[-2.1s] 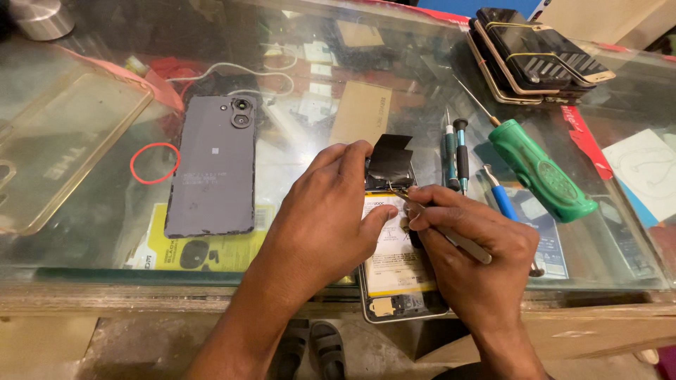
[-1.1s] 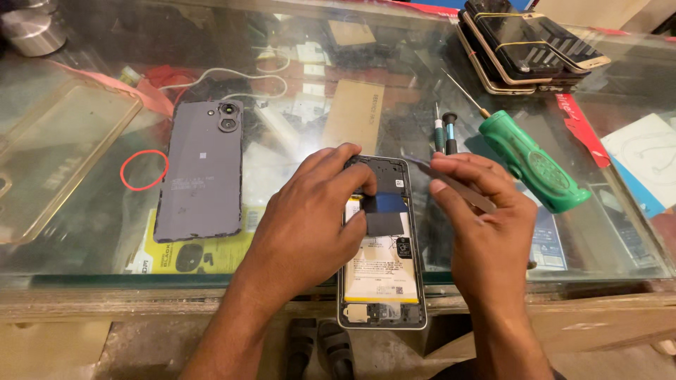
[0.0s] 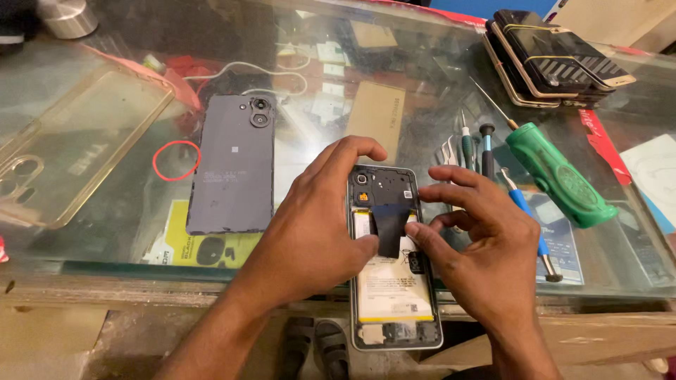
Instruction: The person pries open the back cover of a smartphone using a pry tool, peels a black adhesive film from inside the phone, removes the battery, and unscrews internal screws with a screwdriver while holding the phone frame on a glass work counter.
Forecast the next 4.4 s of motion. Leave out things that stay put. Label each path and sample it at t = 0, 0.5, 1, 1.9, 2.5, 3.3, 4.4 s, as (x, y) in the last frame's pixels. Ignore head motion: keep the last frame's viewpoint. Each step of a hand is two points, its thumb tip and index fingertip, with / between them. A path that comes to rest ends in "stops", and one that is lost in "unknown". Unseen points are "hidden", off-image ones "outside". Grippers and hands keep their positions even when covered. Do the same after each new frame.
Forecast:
opened smartphone with exposed battery: (391, 253) (389, 256) (396, 252) (360, 254) (349, 268) (348, 263) (353, 244)
left hand: (368, 232)/(375, 158) (377, 241)/(355, 145) (395, 231)/(384, 138) (335, 152)/(385, 127) (343, 156)/(392, 146) (353, 155)/(396, 144) (313, 148)/(370, 130)
right hand: (414, 224)/(425, 187) (415, 226)/(438, 166) (425, 226)/(433, 183) (378, 191)/(391, 165) (361, 208)/(382, 180) (370, 197)/(381, 176) (465, 177)/(472, 167)

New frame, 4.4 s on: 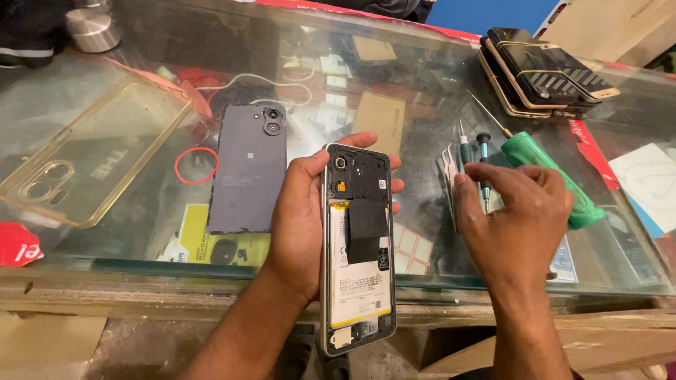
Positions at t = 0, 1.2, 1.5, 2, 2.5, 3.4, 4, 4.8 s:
slim green screwdriver with white collar: (466, 153) (474, 145) (460, 217) (379, 256) (370, 248) (383, 245) (387, 248) (400, 249)
right hand: (463, 183)/(470, 174) (489, 163)/(494, 139) (468, 242)/(475, 203) (389, 272)/(398, 242) (365, 264)/(372, 225) (386, 253)/(392, 223) (397, 268)/(395, 228) (411, 269)/(406, 225)

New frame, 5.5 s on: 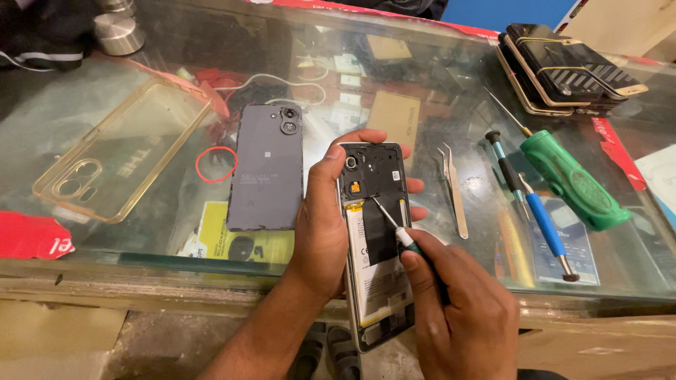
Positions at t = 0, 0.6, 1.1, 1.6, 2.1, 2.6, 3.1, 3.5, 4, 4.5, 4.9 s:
opened smartphone with exposed battery: (376, 243) (384, 247) (376, 245) (377, 243) (383, 251) (381, 253) (379, 252) (378, 250) (380, 252) stops
slim green screwdriver with white collar: (414, 249) (433, 235) (412, 244) (411, 235) (421, 233) (425, 234) (436, 241) (443, 232) (438, 224) (437, 213) (520, 240)
left hand: (334, 148)/(380, 137) (343, 151)/(389, 142) (340, 153)/(380, 142) (337, 149)/(380, 136) (348, 153)/(397, 143) (350, 155)/(403, 150) (352, 152)/(402, 148) (342, 146)/(405, 146) (345, 149)/(405, 149) (351, 153)/(404, 154) (344, 156)/(399, 145)
right hand: (410, 251)/(414, 228) (435, 241)/(437, 220) (404, 255)/(412, 227) (402, 237)/(408, 212) (408, 238)/(425, 219) (412, 240)/(431, 229) (417, 242)/(448, 236) (437, 239)/(449, 213) (438, 226)/(442, 200) (441, 220)/(438, 200) (497, 238)/(507, 201)

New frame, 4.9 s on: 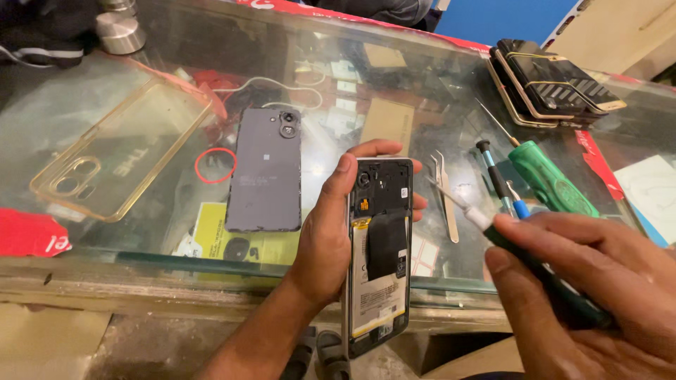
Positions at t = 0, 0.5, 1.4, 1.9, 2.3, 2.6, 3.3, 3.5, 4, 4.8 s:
opened smartphone with exposed battery: (379, 255) (379, 258) (375, 255) (378, 256) (376, 258) (376, 259) (375, 275) (377, 277) (375, 266) (375, 271)
slim green screwdriver with white collar: (509, 245) (438, 229) (389, 212) (424, 240) (469, 232) (474, 227) (478, 222) (478, 223) (513, 240) (467, 231)
left hand: (342, 161)/(395, 151) (346, 162)/(402, 159) (335, 161)/(390, 153) (333, 155)/(389, 151) (344, 161)/(401, 160) (349, 164)/(408, 165) (360, 169)/(427, 186) (361, 170)/(431, 190) (356, 164)/(419, 176) (364, 172)/(423, 181)
right hand: (487, 242)/(497, 207) (438, 236)/(444, 200) (395, 246)/(394, 205) (413, 250)/(431, 219) (468, 240)/(477, 216) (472, 235)/(477, 208) (490, 231)/(481, 208) (491, 232)/(481, 212) (496, 249)/(509, 218) (467, 230)/(480, 210)

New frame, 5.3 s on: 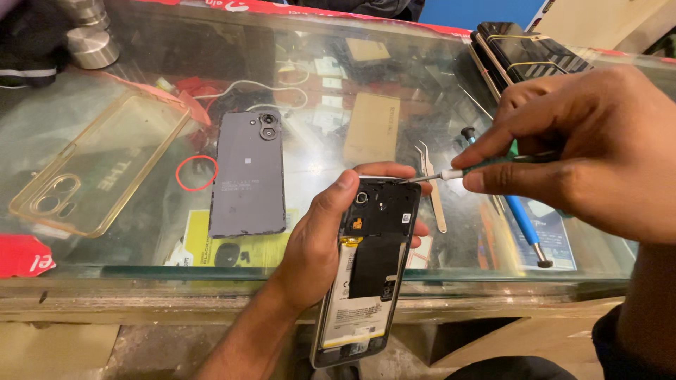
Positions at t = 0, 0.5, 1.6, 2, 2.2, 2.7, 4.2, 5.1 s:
slim green screwdriver with white collar: (481, 167) (450, 212) (448, 213) (492, 167) (485, 169) (434, 205) (501, 182) (428, 235)
left hand: (345, 171)/(410, 174) (348, 178)/(413, 177) (350, 170)/(419, 173) (365, 187)/(423, 184) (357, 180)/(419, 179) (335, 169)/(403, 161) (364, 181)/(438, 187) (353, 176)/(427, 178)
right hand: (479, 184)/(469, 164) (451, 240)/(432, 224) (450, 217)/(457, 196) (483, 187)/(475, 166) (478, 183)/(469, 155) (440, 205)/(429, 195) (486, 204)/(472, 175) (429, 256)/(436, 237)

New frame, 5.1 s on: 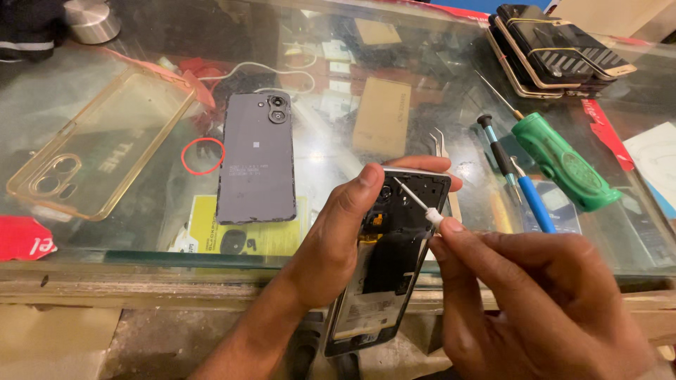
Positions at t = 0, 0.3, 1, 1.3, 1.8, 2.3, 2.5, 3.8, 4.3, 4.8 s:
opened smartphone with exposed battery: (387, 262) (385, 270) (383, 279) (383, 282) (384, 258) (381, 246) (380, 243) (381, 250) (377, 244) (383, 251)
slim green screwdriver with white collar: (444, 226) (512, 206) (484, 162) (478, 164) (562, 169) (425, 266) (410, 261) (421, 245) (428, 178) (404, 136)
left hand: (368, 162)/(443, 166) (388, 174)/(455, 185) (401, 186)/(463, 205) (402, 188)/(464, 212) (360, 146)/(444, 155) (336, 132)/(409, 132) (330, 134)/(399, 136) (334, 143)/(408, 143) (328, 139)/(390, 134) (346, 142)/(399, 140)
right hand: (443, 248)/(453, 228) (499, 214)/(494, 183) (495, 173)/(476, 159) (491, 167)/(470, 160) (564, 174)/(537, 152) (423, 275)/(431, 246) (405, 271)/(417, 246) (442, 274)/(436, 235) (378, 229)/(402, 185) (384, 207)/(379, 148)

